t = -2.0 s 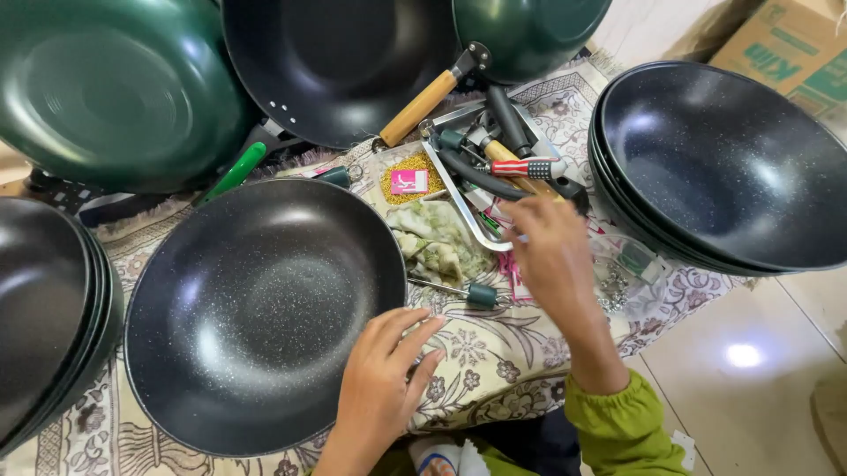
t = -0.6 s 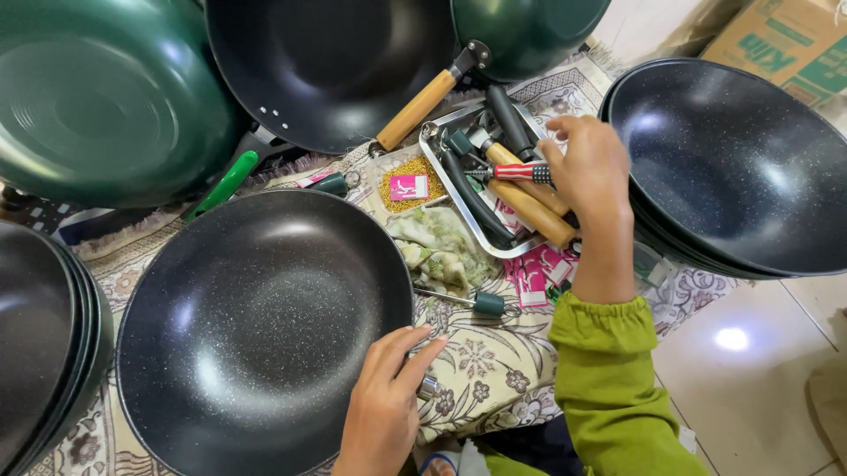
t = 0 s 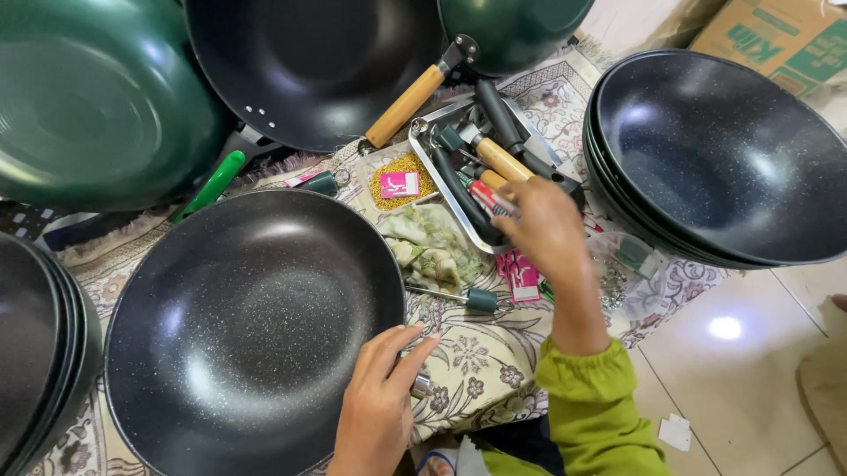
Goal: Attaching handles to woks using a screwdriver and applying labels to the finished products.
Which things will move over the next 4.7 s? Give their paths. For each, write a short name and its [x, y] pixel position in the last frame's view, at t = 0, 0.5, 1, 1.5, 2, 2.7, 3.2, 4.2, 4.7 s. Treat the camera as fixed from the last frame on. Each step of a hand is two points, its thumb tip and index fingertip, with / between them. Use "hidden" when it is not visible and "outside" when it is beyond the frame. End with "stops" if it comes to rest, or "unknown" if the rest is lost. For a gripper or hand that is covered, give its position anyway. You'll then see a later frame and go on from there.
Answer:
light wooden handle: [508, 165] [508, 165] [508, 165] [512, 172] [510, 172] [518, 150] [541, 141] [504, 167] [512, 182]
darker wooden handle: [496, 182] [527, 196] [507, 209] [498, 203] stops
left hand: [386, 382]/[431, 338] [390, 375]/[432, 337] [389, 375]/[432, 335] [391, 374]/[430, 335] [392, 375]/[430, 335] [394, 377]/[392, 335] [398, 379]/[396, 343] [396, 381]/[400, 344] [289, 244]/[290, 218]
right hand: [492, 223]/[500, 193] [516, 239]/[520, 211] [515, 222]/[519, 200] [523, 210]/[544, 181] [524, 200]/[535, 179] [536, 181]/[542, 163] [560, 180]/[566, 156] [509, 187]/[509, 162] [339, 196]/[320, 172]

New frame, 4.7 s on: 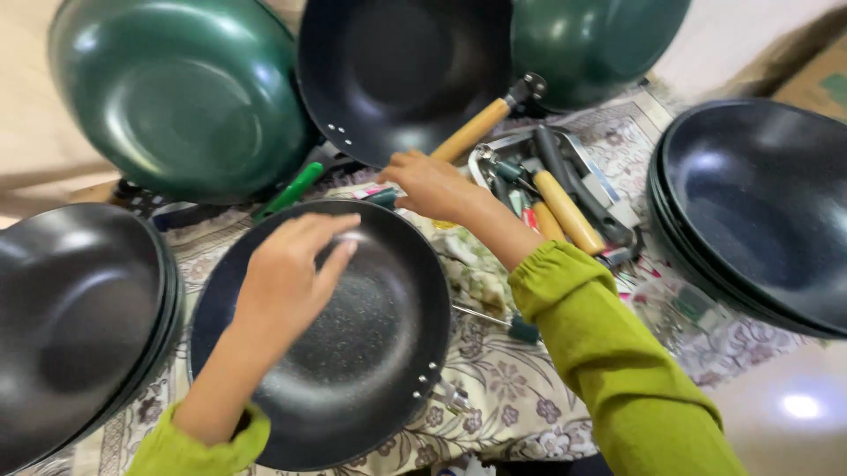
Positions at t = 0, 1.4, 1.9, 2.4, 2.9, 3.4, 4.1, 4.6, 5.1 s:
dark grey handle grip: hidden [353, 191] [361, 192] [349, 169] [338, 177] stops
green end cap with metal rod: [383, 198] hidden hidden [393, 158] [383, 171] [382, 175] [381, 180] [377, 182] hidden
left hand: [355, 245]/[358, 222] [338, 194]/[341, 189] [351, 194]/[354, 189] [343, 188]/[342, 160] [328, 187]/[323, 169] [327, 187]/[323, 176] [323, 188]/[317, 173] stops
right hand: [398, 208]/[385, 184] [365, 189]/[353, 175] [382, 200]/[373, 175] [392, 177]/[387, 154] [372, 188]/[367, 168] [368, 196]/[369, 172] [375, 202]/[370, 173] [370, 205]/[367, 173] [357, 191]/[360, 179]

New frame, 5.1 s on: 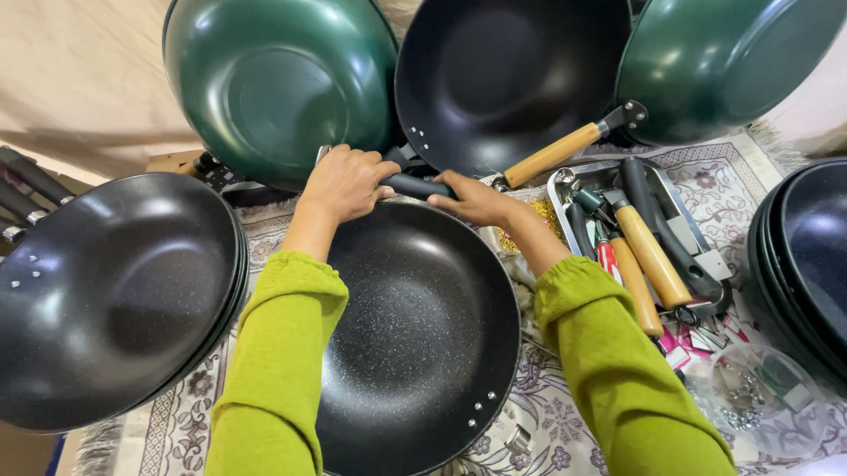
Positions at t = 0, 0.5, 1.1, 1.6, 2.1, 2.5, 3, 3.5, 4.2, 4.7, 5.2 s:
dark grey handle grip: [405, 184] [396, 185] [398, 185] [394, 184] [386, 180] stops
green end cap with metal rod: hidden hidden [447, 199] [441, 199] [434, 197] [440, 192] [433, 196] [436, 193] stops
left hand: [396, 193]/[389, 173] [384, 191]/[378, 173] [386, 194]/[384, 174] [384, 193]/[383, 171] [374, 189]/[378, 163] [379, 190]/[374, 169] stops
right hand: [429, 200]/[431, 187] [434, 194]/[432, 198] [454, 211]/[449, 188] [453, 182]/[440, 187] [446, 205]/[431, 201] [446, 211]/[438, 183] [446, 204]/[428, 190] [444, 206]/[426, 177] [449, 208]/[433, 186] [443, 189]/[430, 190] [447, 192]/[433, 176]

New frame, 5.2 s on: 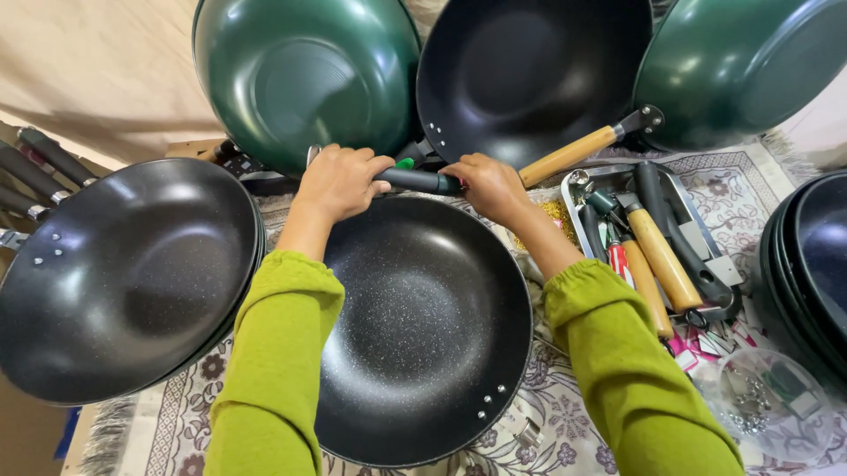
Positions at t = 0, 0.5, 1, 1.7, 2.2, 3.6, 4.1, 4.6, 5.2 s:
dark grey handle grip: [400, 177] [403, 179] [408, 176] [405, 174] [406, 176] [407, 178] [423, 183] [502, 347] outside
green end cap with metal rod: [449, 185] [453, 186] [458, 185] [453, 184] [454, 189] [457, 188] [477, 190] [579, 350] outside
left hand: [393, 186]/[385, 166] [394, 186]/[391, 168] [401, 184]/[396, 162] [396, 182]/[393, 160] [397, 184]/[397, 161] [399, 187]/[400, 164] [412, 195]/[415, 163] [481, 373]/[503, 326] outside/[474, 470]
right hand: [461, 190]/[448, 174] [449, 193]/[443, 158] [445, 203]/[445, 172] [468, 199]/[456, 176] [453, 203]/[443, 171] [464, 198]/[457, 171] [480, 178]/[468, 185] [568, 362]/[542, 312] outside/[526, 475]

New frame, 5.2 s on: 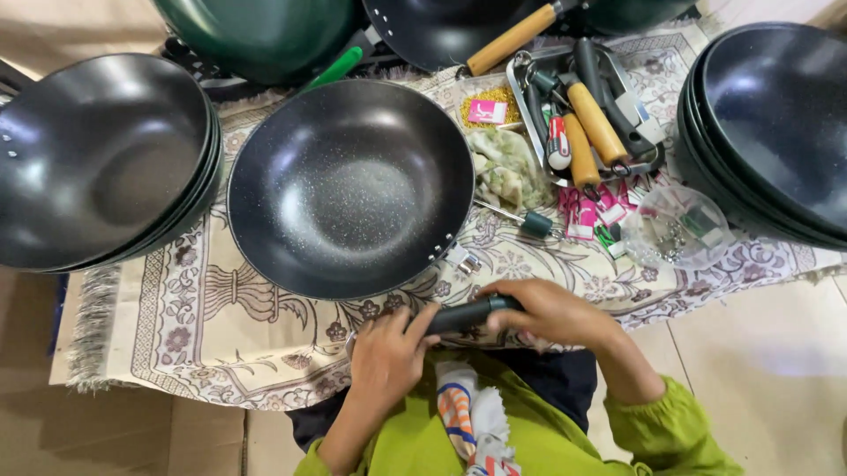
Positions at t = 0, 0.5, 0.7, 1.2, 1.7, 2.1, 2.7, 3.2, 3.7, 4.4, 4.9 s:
dark grey handle grip: [447, 319] [441, 297] [439, 295] [438, 292] [426, 295] [428, 295] [427, 299] [407, 301] [424, 322] [520, 281] [506, 277]
green end cap with metal rod: [502, 307] [490, 283] [492, 278] [489, 272] [475, 275] [472, 280] [476, 285] [496, 267] [568, 219] [507, 194] [515, 192]
left hand: [434, 335]/[432, 304] [431, 317]/[426, 282] [429, 316]/[425, 282] [428, 313]/[423, 278] [419, 316]/[411, 282] [417, 319]/[410, 285] [414, 319]/[410, 287] [392, 320]/[383, 299] [410, 334]/[406, 305] [500, 290]/[501, 264] [464, 293]/[489, 266]
right hand: [485, 322]/[476, 300] [482, 284]/[479, 276] [481, 299]/[482, 270] [482, 295]/[478, 264] [494, 270]/[496, 264] [487, 278]/[478, 263] [501, 302]/[491, 259] [482, 281]/[478, 258] [553, 218]/[561, 204] [501, 211]/[503, 176] [502, 262]/[505, 238]

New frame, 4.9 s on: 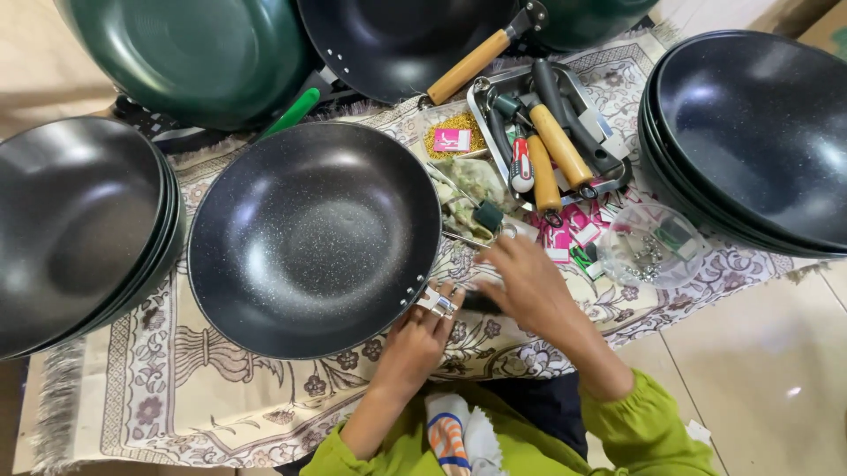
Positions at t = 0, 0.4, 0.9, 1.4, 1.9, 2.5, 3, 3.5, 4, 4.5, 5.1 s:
dark grey handle grip: [482, 303] [499, 306] [476, 286] [469, 262] [523, 200] [486, 186] [395, 335] [335, 302] [327, 279] [344, 261] [341, 280]
green end cap with metal rod: [507, 252] [507, 252] [507, 252] [507, 252] [507, 252] [507, 252] [507, 252] [502, 257] [515, 287] [556, 309] [500, 259]
left hand: [441, 323]/[463, 294] [418, 340]/[427, 316] [430, 334]/[430, 317] [447, 337]/[449, 320] [429, 327]/[434, 314] [434, 322]/[445, 328] [397, 343]/[406, 313] [304, 308]/[318, 282] [293, 280]/[276, 254] [310, 259]/[277, 239] [346, 287]/[260, 260]
right hand: [478, 287]/[477, 262] [492, 320]/[485, 289] [460, 309]/[472, 285] [450, 286]/[457, 265] [498, 227]/[500, 205] [472, 200]/[494, 179] [403, 363]/[406, 319] [489, 271]/[501, 237] [498, 284]/[505, 271] [549, 308]/[535, 298] [490, 264]/[489, 234]

